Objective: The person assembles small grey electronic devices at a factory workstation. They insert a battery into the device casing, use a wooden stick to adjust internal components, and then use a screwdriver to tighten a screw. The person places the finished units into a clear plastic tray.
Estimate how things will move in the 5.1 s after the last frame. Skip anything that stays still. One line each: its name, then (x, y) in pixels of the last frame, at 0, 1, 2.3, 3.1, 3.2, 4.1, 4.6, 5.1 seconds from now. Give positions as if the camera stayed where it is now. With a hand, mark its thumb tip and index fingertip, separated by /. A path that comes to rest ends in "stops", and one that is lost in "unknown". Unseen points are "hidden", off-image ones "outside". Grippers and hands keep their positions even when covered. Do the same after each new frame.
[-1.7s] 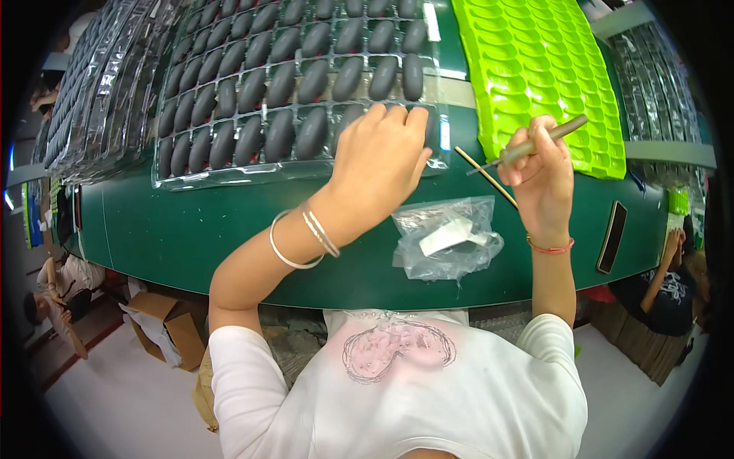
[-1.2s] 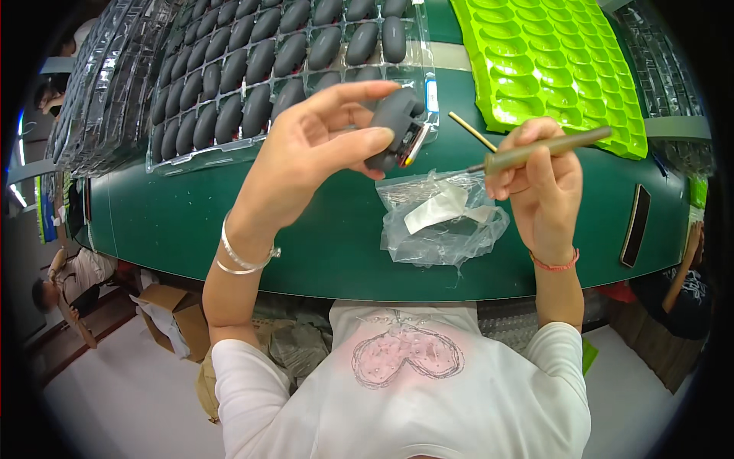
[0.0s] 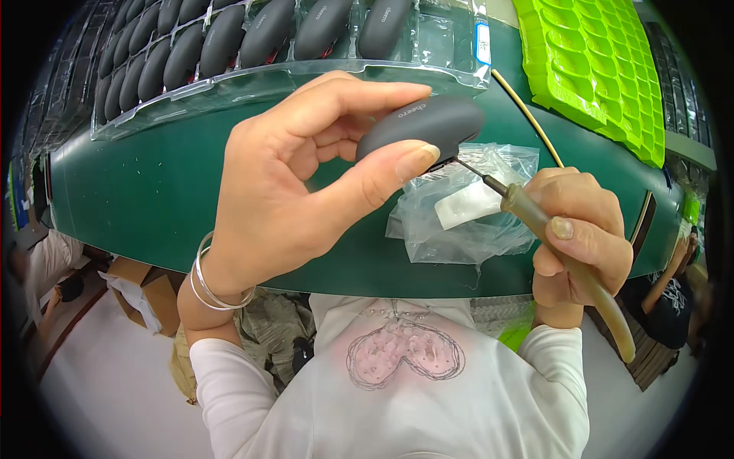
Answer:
grey oval electronic device: (422, 131) (426, 141) (416, 142) (419, 148) (421, 148) (422, 156) (422, 156) (421, 161)
screwdriver with olive rubber handle: (556, 239) (567, 209) (552, 228) (561, 209) (562, 208) (561, 210) (559, 219) (558, 217)
left hand: (412, 160)/(415, 97) (414, 158)/(421, 107) (405, 159)/(416, 113) (414, 160)/(424, 115) (416, 161)/(425, 116) (417, 170)/(424, 121) (415, 160)/(415, 111) (420, 174)/(427, 126)
right hand: (533, 290)/(552, 225) (566, 244)/(556, 173) (503, 262)/(513, 188) (553, 232)/(544, 165) (554, 231)/(545, 164) (568, 230)/(547, 168) (554, 262)/(545, 183) (555, 253)/(539, 182)

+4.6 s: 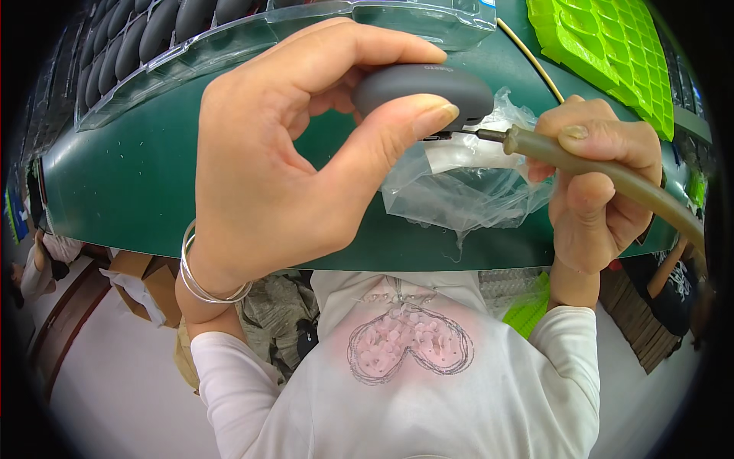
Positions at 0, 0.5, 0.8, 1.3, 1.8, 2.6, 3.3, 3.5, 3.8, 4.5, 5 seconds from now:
grey oval electronic device: (424, 96) (422, 103) (426, 97) (427, 81) (412, 51) (423, 68) (432, 97) (434, 102) (430, 91) (431, 95) (425, 91)
screwdriver with olive rubber handle: (593, 168) (590, 165) (593, 186) (567, 217) (632, 189) (545, 222) (603, 171) (603, 160) (611, 170) (616, 170) (610, 198)
left hand: (415, 100)/(412, 47) (422, 115)/(428, 65) (425, 115)/(429, 54) (419, 106)/(419, 36) (399, 64)/(396, 8) (416, 97)/(408, 17) (431, 128)/(429, 54) (433, 130)/(434, 61) (435, 118)/(421, 48) (431, 74)/(420, 52) (410, 59)/(414, 50)
right hand: (593, 219)/(571, 128) (591, 208)/(564, 126) (581, 255)/(572, 157) (539, 293)/(571, 201) (645, 261)/(628, 164) (501, 270)/(554, 204) (600, 189)/(573, 127) (611, 167)/(571, 118) (619, 201)/(585, 123) (638, 210)/(592, 116) (621, 267)/(611, 151)

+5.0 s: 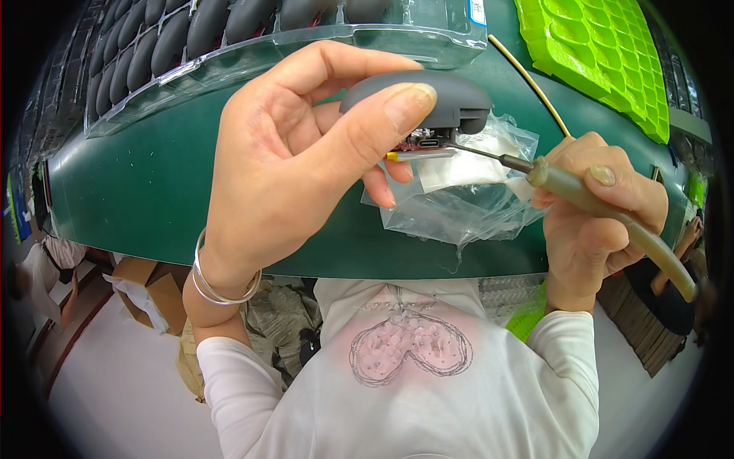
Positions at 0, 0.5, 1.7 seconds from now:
grey oval electronic device: (417, 110) (417, 112) (420, 93)
left hand: (402, 83)/(408, 71) (412, 89)/(412, 75) (422, 114)/(395, 48)
right hand: (604, 266)/(592, 158) (592, 265)/(586, 162) (620, 242)/(597, 161)

